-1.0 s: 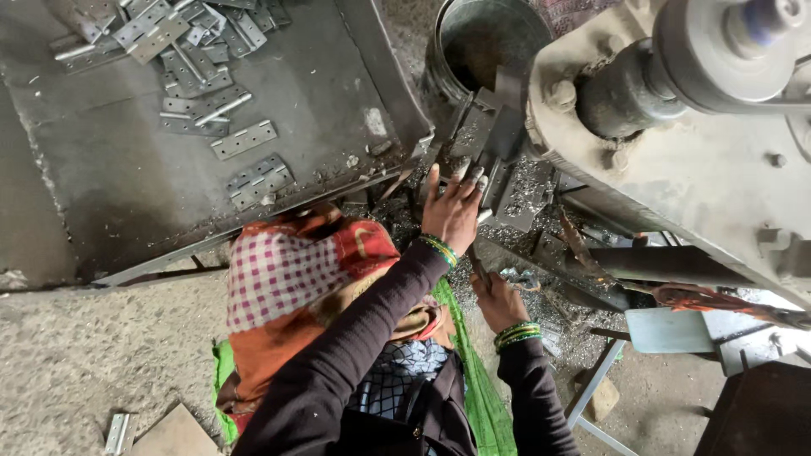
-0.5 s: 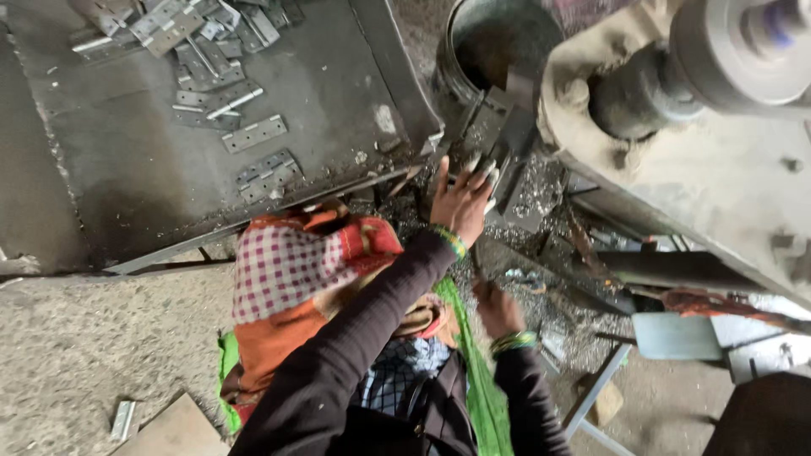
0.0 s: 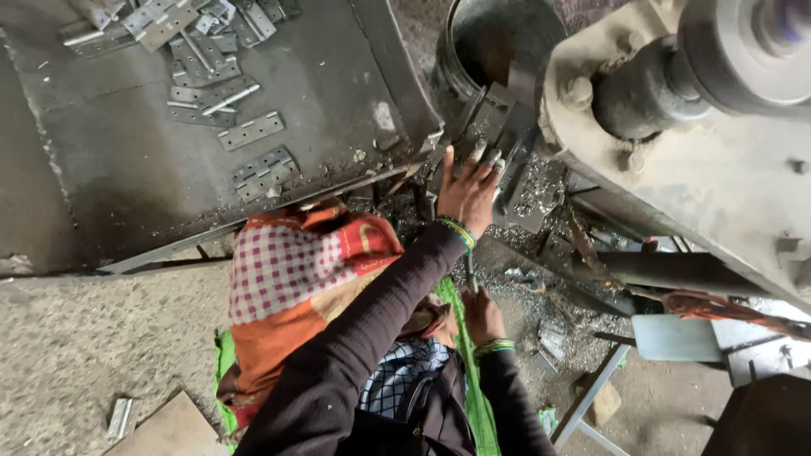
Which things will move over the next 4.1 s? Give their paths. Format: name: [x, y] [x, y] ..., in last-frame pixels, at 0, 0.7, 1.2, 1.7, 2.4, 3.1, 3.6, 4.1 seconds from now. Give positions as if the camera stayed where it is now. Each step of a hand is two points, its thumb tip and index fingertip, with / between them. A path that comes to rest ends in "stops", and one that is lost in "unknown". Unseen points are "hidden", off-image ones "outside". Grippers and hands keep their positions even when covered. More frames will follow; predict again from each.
steel hinge: [490, 162] [496, 148] [494, 147] [496, 145] [501, 124] [501, 189] [487, 186] [488, 178]
left hand: [480, 194]/[495, 163] [499, 177]/[502, 151] [497, 178]/[501, 150] [494, 176]/[499, 153] [500, 165]/[512, 131] [493, 200]/[494, 178] [480, 212]/[480, 178] [478, 207]/[486, 173]
right hand: [466, 294]/[470, 289] [477, 286]/[482, 288] [472, 291]/[478, 292] [458, 291]/[464, 296] [468, 292]/[471, 284] [467, 277]/[479, 282] [467, 281]/[480, 284] [457, 294]/[458, 285]

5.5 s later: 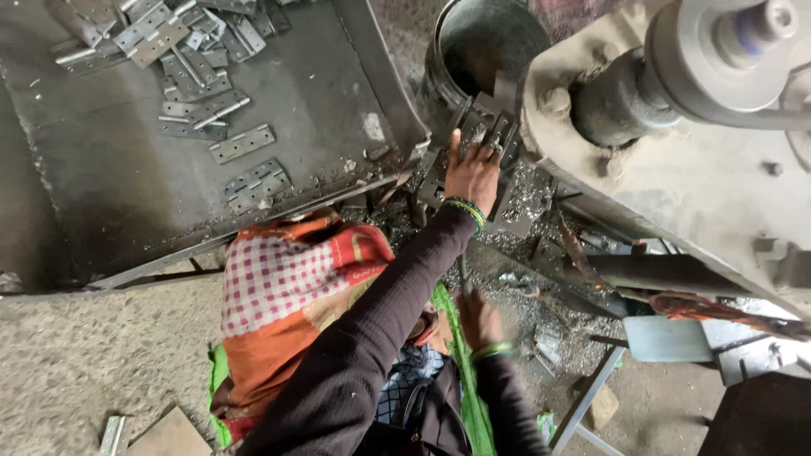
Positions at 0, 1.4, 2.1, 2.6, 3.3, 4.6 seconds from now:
steel hinge: [489, 137] [486, 146] [479, 163] [474, 172] hidden hidden
left hand: [489, 170]/[495, 151] [482, 183]/[487, 161] [478, 191]/[483, 170] [479, 207]/[488, 171] [258, 162]/[254, 144] [239, 176]/[236, 162]
right hand: [463, 299]/[464, 299] [452, 294]/[464, 294] [449, 295]/[462, 290] [466, 285]/[477, 283] stops

